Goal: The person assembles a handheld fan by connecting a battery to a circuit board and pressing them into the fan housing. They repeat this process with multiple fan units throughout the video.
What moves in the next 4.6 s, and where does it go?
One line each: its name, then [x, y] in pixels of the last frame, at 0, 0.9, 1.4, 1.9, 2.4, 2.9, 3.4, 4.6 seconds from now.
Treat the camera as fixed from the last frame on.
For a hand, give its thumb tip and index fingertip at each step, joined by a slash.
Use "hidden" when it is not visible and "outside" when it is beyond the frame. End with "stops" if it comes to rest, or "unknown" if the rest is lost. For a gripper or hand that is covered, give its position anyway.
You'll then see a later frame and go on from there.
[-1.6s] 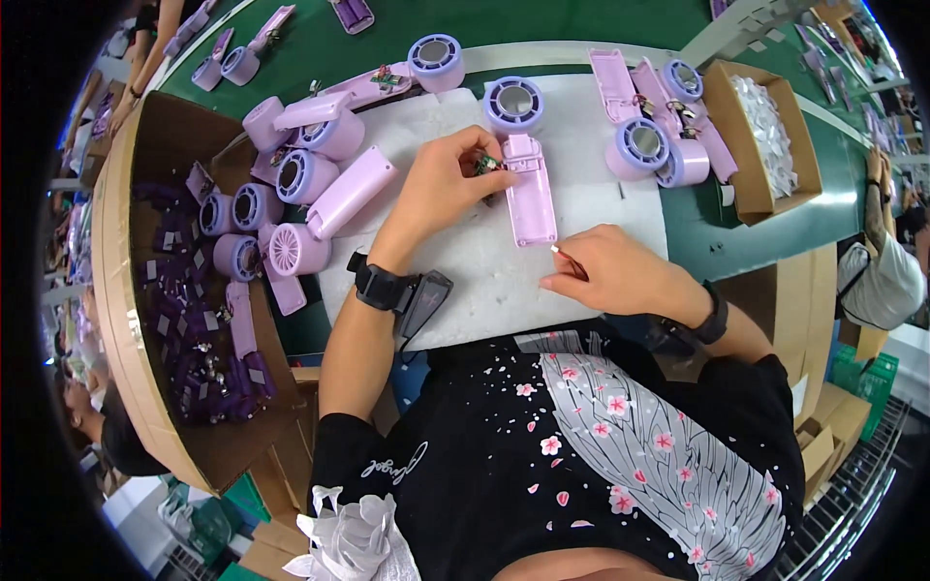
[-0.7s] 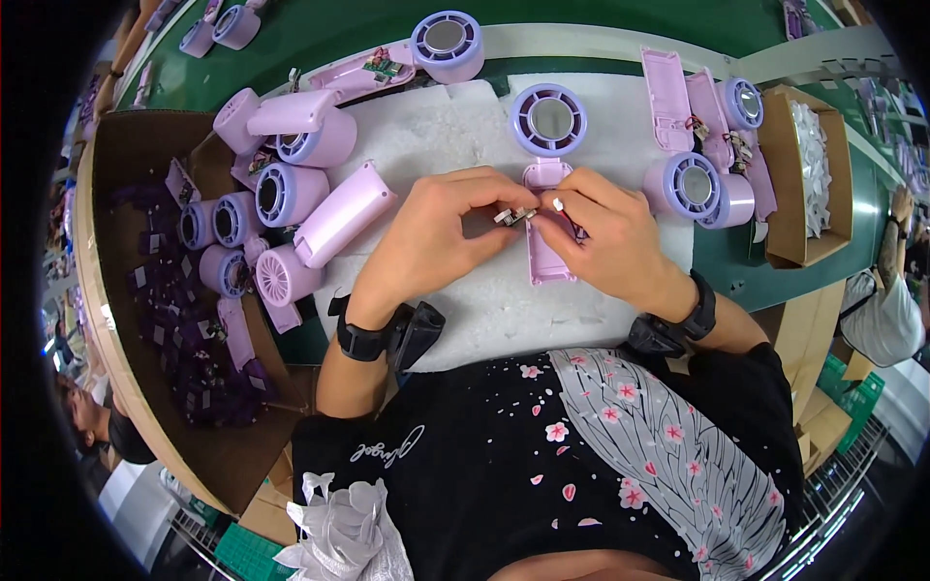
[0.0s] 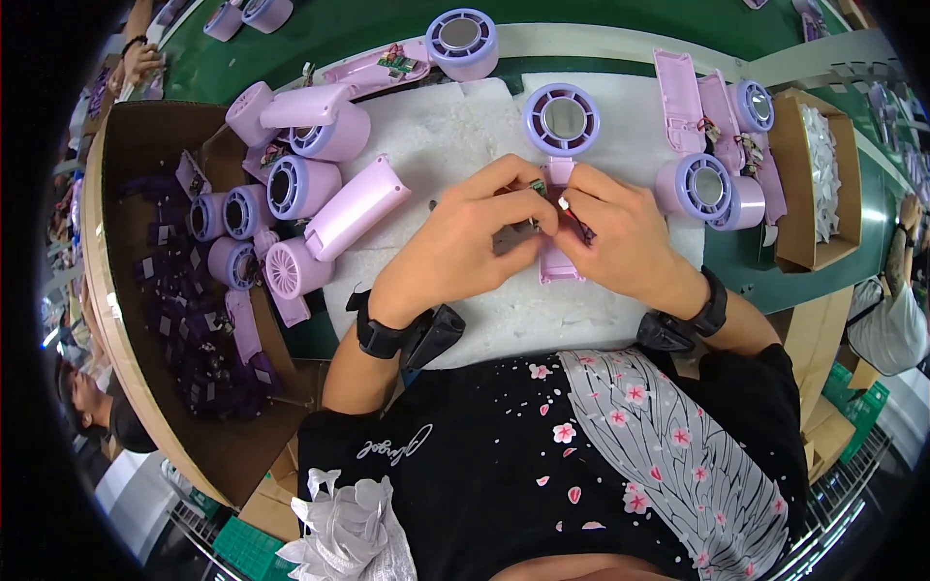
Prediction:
purple battery pack with wires: [583, 229] hidden hidden [606, 209] [603, 213] [604, 209] [602, 217] [597, 207]
small green circuit board: [533, 190] hidden hidden [523, 197] [526, 190] [529, 187] [543, 184] [559, 183]
left hand: [524, 241]/[542, 222] [539, 224]/[537, 199] [539, 211]/[534, 203] [531, 222]/[538, 186] [528, 222]/[530, 185] [529, 220]/[524, 183] [530, 212]/[546, 162] [522, 200]/[533, 176]
right hand: [555, 222]/[559, 210] [556, 231]/[554, 211] [568, 217]/[567, 204] [564, 213]/[562, 197] [563, 216]/[563, 203] [562, 210]/[564, 200] [559, 213]/[559, 203] [554, 201]/[555, 165]

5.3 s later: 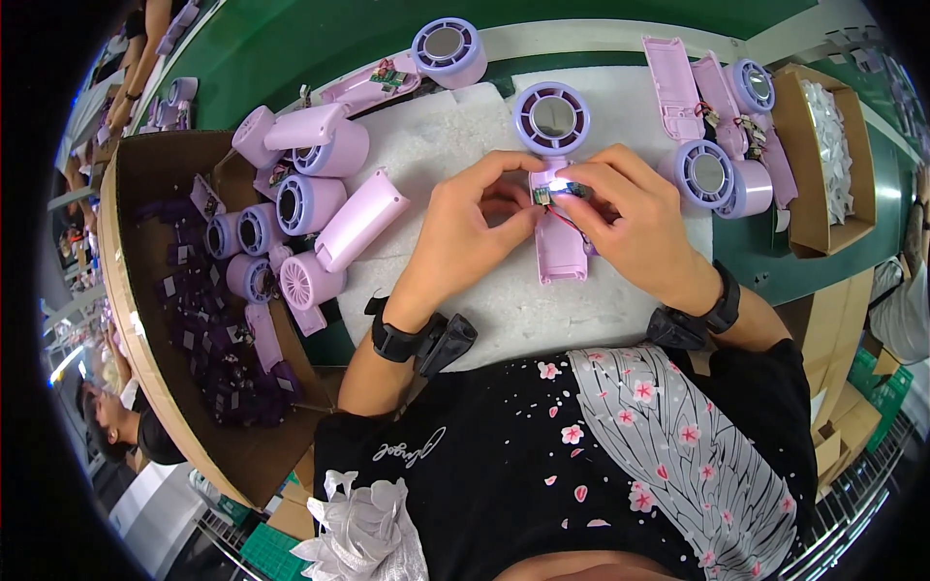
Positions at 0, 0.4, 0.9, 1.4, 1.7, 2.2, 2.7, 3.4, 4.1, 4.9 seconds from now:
lilac handheld fan with open housing: [555, 173] [554, 173] [555, 171] [549, 175] [550, 169] [556, 172] [575, 165] [589, 165] [596, 170] [561, 167]
purple battery pack with wires: [599, 225] [599, 226] [600, 227] [600, 228] [599, 223] [600, 225] [617, 237] [617, 237] [617, 237] [609, 221]
small green circuit board: [558, 190] [555, 191] [555, 190] [555, 190] [552, 185] [555, 186] [572, 180] [587, 183] [594, 183] [559, 185]
lilac handheld fan with open housing: hidden hidden hidden outside outside outside outside [362, 83] [417, 160] [420, 143]
left hand: [532, 214]/[541, 173] [525, 208]/[537, 166] [524, 192]/[557, 175] [527, 204]/[553, 177] [530, 203]/[554, 176] [540, 206]/[562, 175] [555, 199]/[584, 167] [579, 207]/[599, 175] [589, 205]/[607, 177] [540, 204]/[566, 174]
right hand: [564, 199]/[565, 178] [562, 199]/[563, 178] [564, 199]/[574, 178] [616, 256]/[620, 233] [616, 249]/[620, 237] [625, 238]/[632, 227] outside [562, 69]/[506, 50] [575, 109]/[516, 98] [623, 242]/[628, 216]

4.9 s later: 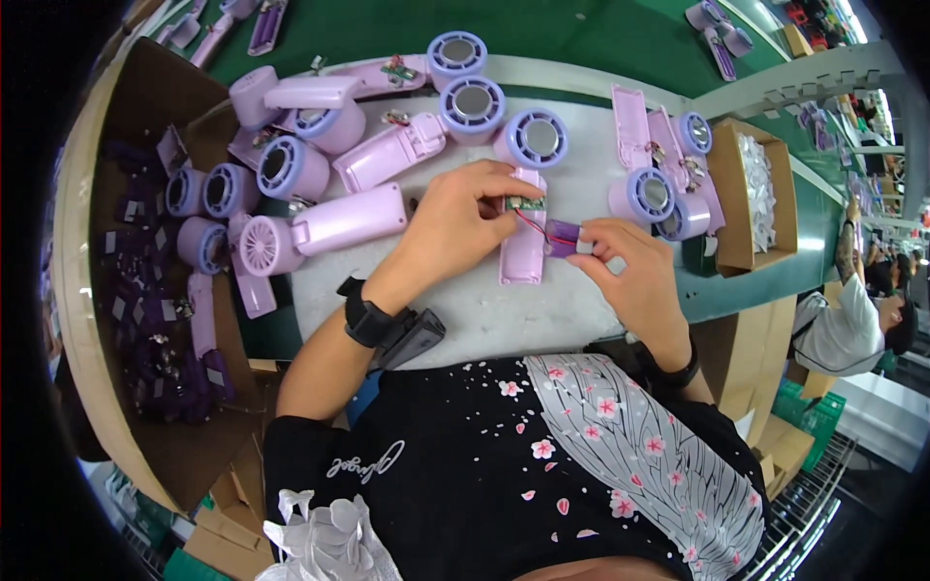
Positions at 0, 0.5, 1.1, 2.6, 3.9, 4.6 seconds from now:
lilac handheld fan with open housing: [529, 187] [526, 190] [518, 189] [499, 179] [511, 183] [517, 187]
purple battery pack with wires: [568, 240] [566, 242] [567, 245] [556, 261] [521, 254] [517, 254]
left hand: [504, 218]/[533, 194] [505, 221]/[532, 198] [496, 216]/[525, 192] [490, 207]/[519, 177] [498, 208]/[521, 189] [503, 214]/[528, 190]
right hand: [576, 262]/[584, 238] [583, 258]/[589, 251] [624, 252]/[623, 244] [569, 302]/[540, 201] [520, 292]/[525, 225] [517, 296]/[538, 262]

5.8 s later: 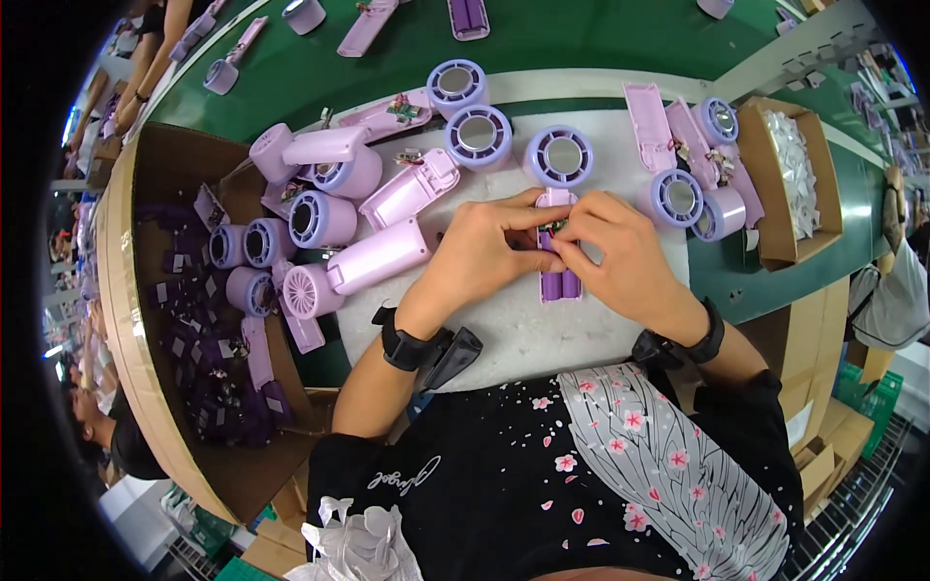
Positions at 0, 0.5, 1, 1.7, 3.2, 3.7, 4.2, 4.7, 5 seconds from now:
lilac handheld fan with open housing: [558, 203] [548, 202] outside outside stops
purple battery pack with wires: [559, 273] [545, 269] [484, 11] [485, 34] stops
lilac handheld fan with open housing: [372, 22] [372, 22] [372, 22] outside [599, 177] [524, 175] [444, 183] [430, 180] [430, 180]
lilac handheld fan with open housing: hidden hidden [187, 115] [187, 115] [187, 115] [187, 115] [187, 115] [187, 115] [335, 8]
left hand: [550, 268]/[565, 208] [551, 259]/[565, 196] [572, 240]/[566, 166] [584, 236]/[589, 196] [598, 220]/[588, 152] [618, 306]/[595, 285] [633, 358]/[629, 327] [628, 322]/[611, 310] [631, 314]/[614, 304]
right hand: [561, 252]/[568, 235] [577, 286]/[571, 238] [583, 73]/[577, 38] [495, 51]/[481, 32] [703, 166]/[691, 135] [662, 61]/[615, 20] [474, 89]/[458, 86] [422, 11]/outside outside

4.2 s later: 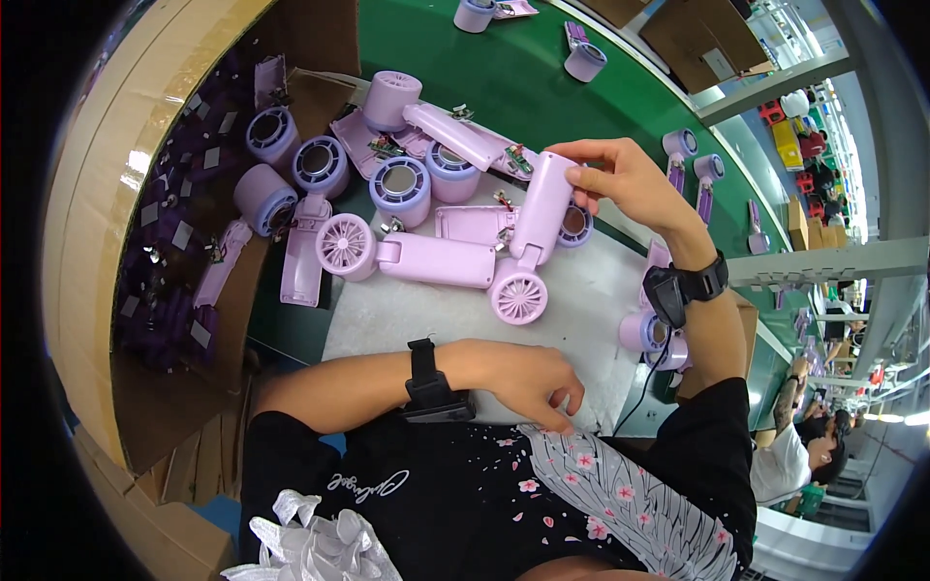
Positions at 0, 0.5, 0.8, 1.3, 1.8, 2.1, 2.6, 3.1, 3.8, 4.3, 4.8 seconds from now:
lilac handheld fan with open housing: [535, 235] [520, 223] stops
lilac handheld fan with open housing: [487, 13] [487, 13] [506, 21] [655, 1] [607, 336] [576, 339] [551, 368] [481, 427] [570, 337] [592, 326] [582, 318]
purple battery pack with wires: hidden hidden hidden hidden hidden hidden hidden hidden [650, 348] [591, 360] [557, 362]
small green circuit board: hidden hidden hidden hidden [631, 330] [609, 323] hidden hidden hidden [557, 320] [547, 322]
left hand: [566, 436]/[560, 412] [568, 407]/[551, 393] [569, 402]/[553, 390] [578, 397]/[562, 384] [615, 357]/[598, 332] [602, 342]/[612, 313] [593, 324]/[618, 293] [564, 283]/[585, 246] [576, 342]/[600, 317] [543, 338]/[577, 303] [529, 341]/[574, 289]
right hand: [565, 175]/[545, 160] [561, 85]/[551, 53] [517, 39]/[495, 6] [668, 19]/outside [644, 262]/[662, 260] [616, 257]/[644, 266] [471, 360]/[459, 332] [256, 331]/[250, 323] [636, 384]/[620, 302] [568, 348]/[584, 337] [547, 345]/[556, 330]

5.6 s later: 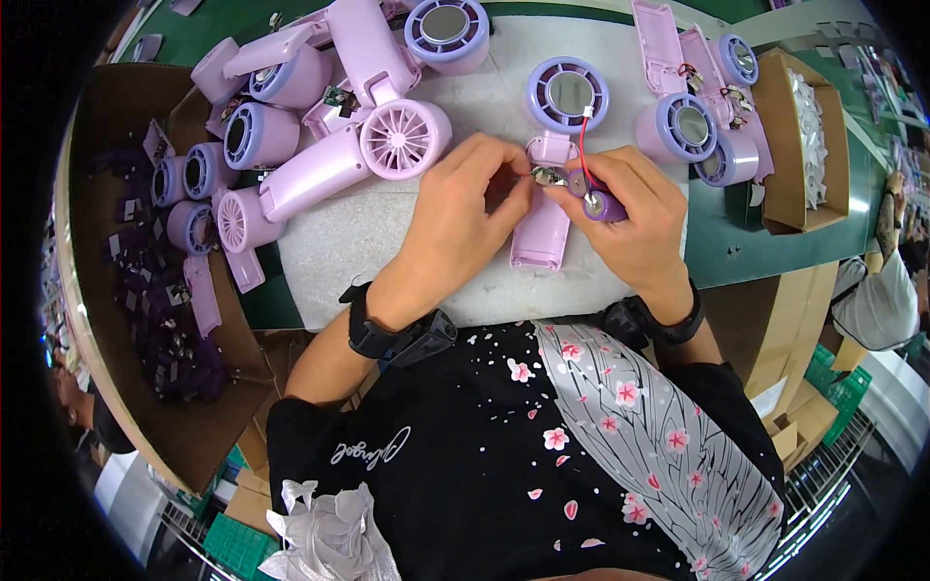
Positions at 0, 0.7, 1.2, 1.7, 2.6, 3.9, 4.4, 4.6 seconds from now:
purple battery pack with wires: [599, 199] [608, 180] [603, 177] [597, 191] [604, 190] [638, 211] [624, 223] [629, 219]
small green circuit board: [549, 176] [554, 156] [549, 164] [549, 171] [556, 172] [579, 170] [583, 173] [569, 176]
left hand: [525, 188]/[519, 166] [534, 184]/[524, 168] [536, 189]/[523, 181] [542, 190]/[544, 145] [549, 189]/[555, 148] [555, 182]/[566, 157] [562, 181]/[576, 158] [558, 190]/[575, 159]
right hand: [557, 196]/[576, 164] [571, 173]/[585, 148] [572, 170]/[583, 149] [574, 184]/[573, 156] [579, 181]/[585, 155] [594, 189]/[602, 196] [594, 196]/[597, 191] [589, 200]/[590, 190]

